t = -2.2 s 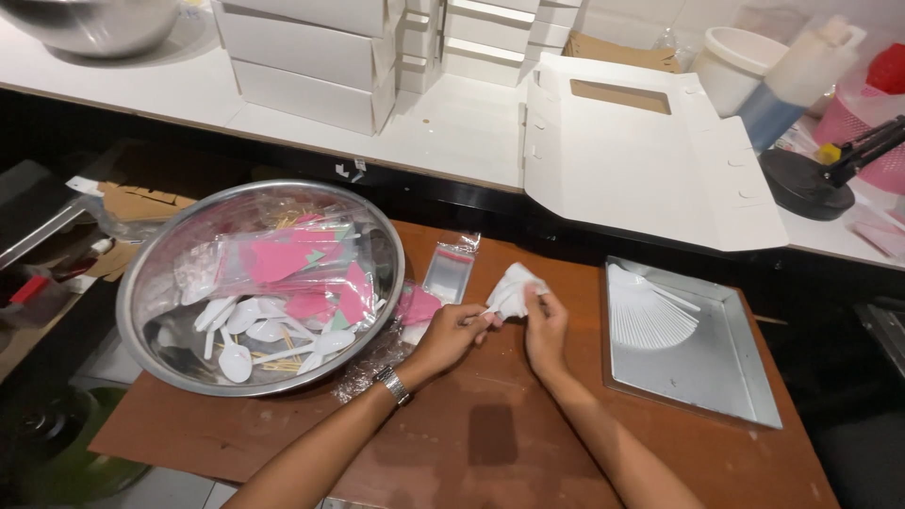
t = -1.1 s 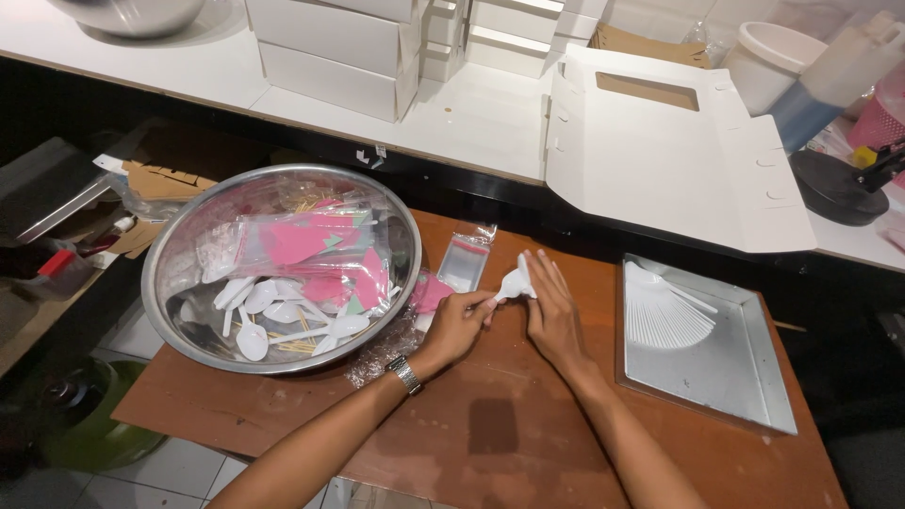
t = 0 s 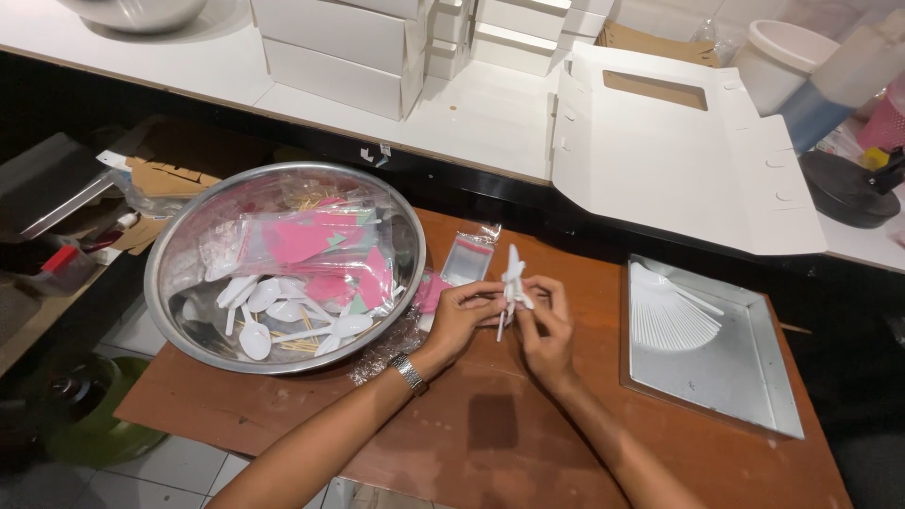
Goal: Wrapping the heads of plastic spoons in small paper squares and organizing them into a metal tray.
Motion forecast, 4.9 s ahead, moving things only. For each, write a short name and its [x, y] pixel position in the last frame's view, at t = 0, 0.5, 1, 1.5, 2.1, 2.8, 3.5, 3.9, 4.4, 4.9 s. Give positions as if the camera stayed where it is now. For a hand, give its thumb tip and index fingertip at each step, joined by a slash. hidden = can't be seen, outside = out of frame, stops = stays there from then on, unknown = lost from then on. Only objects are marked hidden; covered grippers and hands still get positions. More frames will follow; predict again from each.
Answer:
white paper tissue: [518, 287] [510, 298] [506, 305] [498, 310] [502, 313] [505, 306] [518, 288] [488, 301] [532, 320] [635, 303]
white plastic spoon: [508, 290] [501, 286] [491, 272] [479, 267] [477, 268] [493, 288] [497, 292] [473, 269] [499, 293] [597, 294]
left hand: [510, 303]/[509, 285] [506, 297]/[502, 276] [494, 285]/[490, 268] [484, 280]/[481, 265] [481, 281]/[478, 266] [500, 295]/[496, 278] [508, 299]/[499, 285] [476, 264]/[481, 266] [507, 291]/[498, 291] [527, 330]/[530, 320]
right hand: [517, 301]/[514, 282] [516, 305]/[504, 288] [512, 307]/[497, 325] [504, 312]/[494, 331] [505, 311]/[498, 330] [506, 309]/[494, 325] [527, 302]/[520, 276] [493, 326]/[479, 306] [518, 309]/[518, 285] [603, 304]/[596, 299]

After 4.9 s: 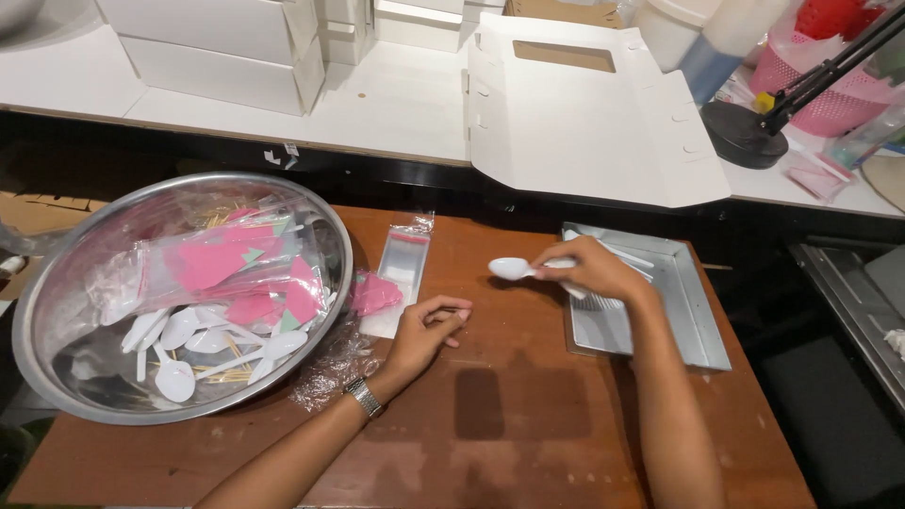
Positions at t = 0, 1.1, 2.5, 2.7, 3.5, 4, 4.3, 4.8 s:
white paper tissue: [566, 273] hidden [628, 260] [626, 260] [620, 255] [614, 256] stops
white plastic spoon: [529, 270] [613, 245] [595, 249] [594, 250] hidden hidden hidden hidden
left hand: [467, 316]/[470, 306] [467, 322]/[473, 315] [467, 325]/[473, 319] [467, 326]/[473, 319] [541, 374]/[562, 335] [565, 379]/[580, 337] stops
right hand: [536, 279]/[529, 275] [630, 249]/[622, 245] [603, 262]/[602, 251] [601, 259]/[598, 248] [597, 254]/[594, 243] [592, 255]/[588, 243] [593, 256]/[586, 245] [582, 262]/[585, 241]

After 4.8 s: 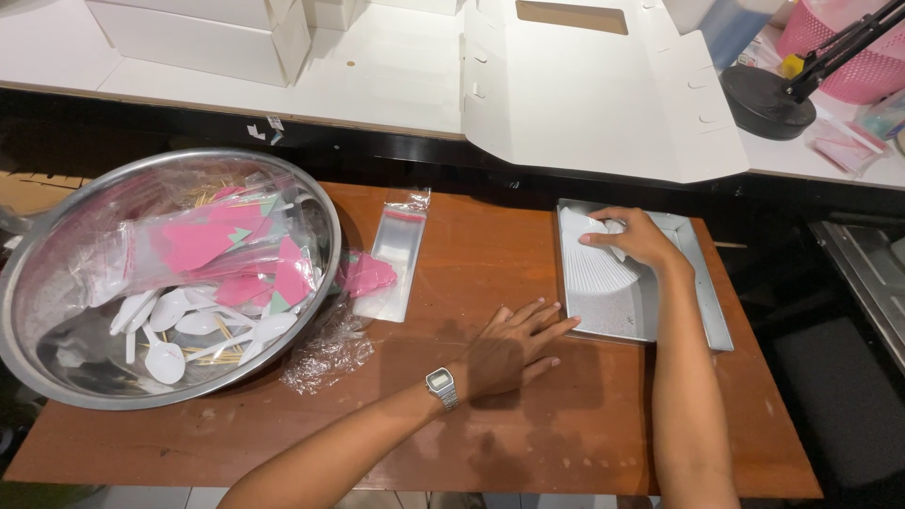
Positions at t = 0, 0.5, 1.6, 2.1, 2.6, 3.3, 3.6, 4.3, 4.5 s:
white paper tissue: [615, 233] [610, 230] [611, 230] [612, 231] [611, 231] [614, 232] [628, 223] [500, 259] [501, 287]
left hand: [556, 361]/[578, 321] [556, 359]/[578, 321] [558, 360]/[580, 321] [558, 361]/[581, 320] [559, 360]/[582, 322] [556, 360]/[580, 320] [554, 359]/[574, 312] [489, 265]/[488, 253] [498, 279]/[489, 262]
right hand: [585, 241]/[589, 219] [580, 235]/[585, 218] [580, 233]/[588, 215] [580, 230]/[588, 220] [580, 229]/[589, 215] [584, 220]/[587, 212] [598, 206]/[607, 200] [492, 241]/[483, 209] [492, 271]/[489, 242]

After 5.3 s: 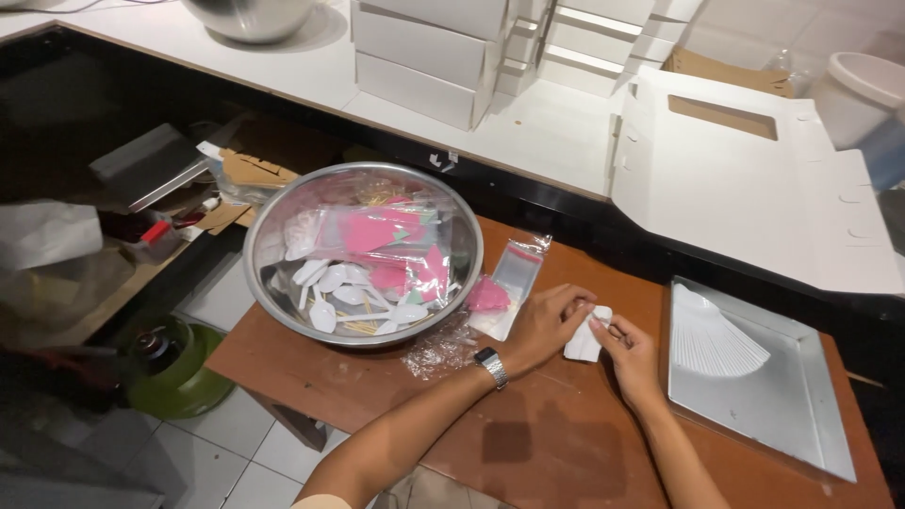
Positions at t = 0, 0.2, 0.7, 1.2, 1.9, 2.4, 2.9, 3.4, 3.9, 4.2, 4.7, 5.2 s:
white paper tissue: [587, 334] [591, 336] [585, 333] [586, 332] [586, 333] [612, 322] [598, 324] [597, 323] [595, 327] [596, 328] [580, 336] [582, 342]
white plastic spoon: hidden hidden hidden hidden hidden [570, 306] [551, 284] [550, 305] [555, 304] [557, 315] [554, 340] [544, 346]
left hand: [589, 307]/[594, 300] [597, 325]/[603, 312] [342, 256]/[338, 265] [304, 241]/[312, 253] [315, 201]/[308, 216] [550, 310]/[552, 296] [525, 301]/[533, 291] [542, 324]/[551, 313] [541, 315]/[553, 315] [549, 327]/[553, 323] [559, 343]/[559, 345] [559, 342]/[566, 341]
right hand: [592, 323]/[589, 318] [595, 323]/[593, 319] [590, 325]/[585, 323] [592, 324]/[585, 324] [590, 324]/[588, 324] [619, 314]/[611, 309] [605, 318]/[602, 305] [604, 312]/[604, 304] [603, 316]/[602, 309] [602, 316]/[599, 312] [578, 330]/[584, 326] [586, 330]/[577, 326]

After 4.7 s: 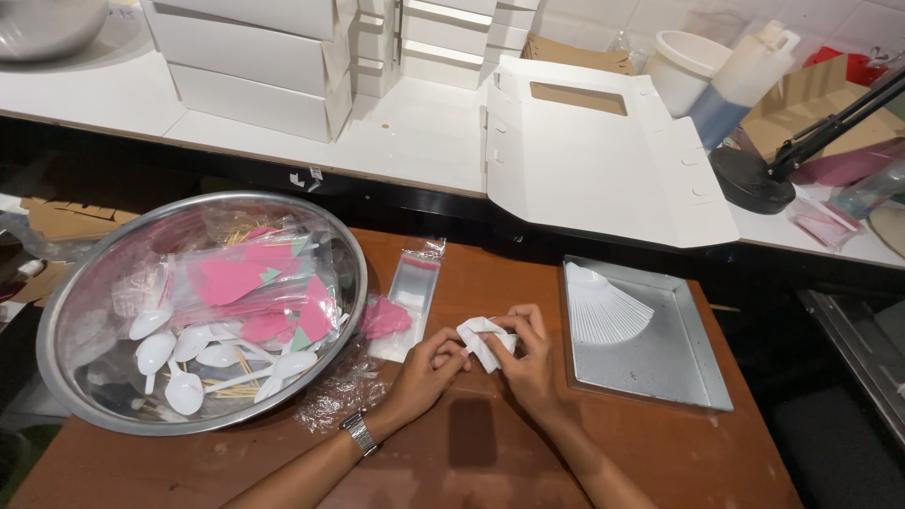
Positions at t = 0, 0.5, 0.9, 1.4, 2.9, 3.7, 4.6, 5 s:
white paper tissue: [486, 341] [491, 345] [493, 349] [488, 354] [493, 343] [478, 325] [470, 327] [480, 324]
white plastic spoon: [462, 351] [453, 360] [456, 353] [455, 360] [470, 327] [461, 322] [456, 328] [477, 334]
left hand: [468, 353]/[469, 354] [466, 354]/[475, 349] [462, 352]/[473, 348] [462, 357]/[470, 349] [461, 339]/[468, 334] [457, 330]/[463, 333] [457, 334]/[462, 340] [469, 337]/[474, 345]
right hand: [484, 335]/[489, 329] [492, 333]/[483, 329] [497, 334]/[487, 305] [494, 344]/[485, 320] [485, 335]/[492, 323] [503, 330]/[490, 315] [483, 344]/[478, 324] [498, 332]/[488, 307]

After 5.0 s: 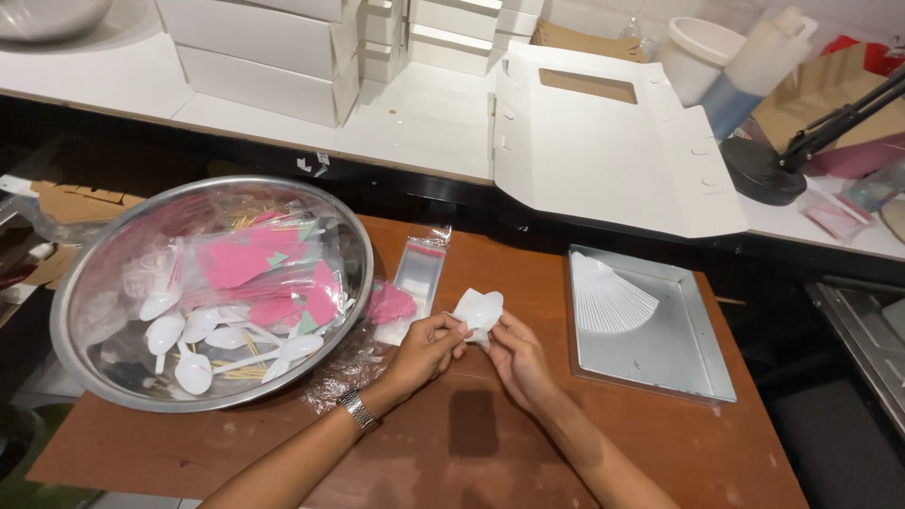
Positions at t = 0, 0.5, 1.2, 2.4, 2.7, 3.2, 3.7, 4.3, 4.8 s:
white paper tissue: [477, 314] [485, 305] [478, 316] [491, 317] [473, 317] [480, 313] [508, 303] [487, 309] [498, 310]
white plastic spoon: [472, 324] [476, 324] hidden [473, 332] [455, 312] [450, 303] [474, 319] hidden hidden
left hand: [465, 326]/[470, 335] [470, 329]/[473, 337] [461, 329]/[465, 337] [472, 340]/[475, 345] [457, 326]/[460, 328] [449, 309]/[450, 310] [464, 329]/[463, 330] [445, 319]/[461, 309] [462, 329]/[466, 328]
right hand: [494, 323]/[485, 297] [509, 316]/[503, 292] [496, 319]/[489, 300] [506, 321]/[499, 297] [482, 337]/[479, 312] [500, 323]/[496, 302] [519, 307]/[517, 295] [508, 307]/[486, 298] [501, 316]/[505, 288]

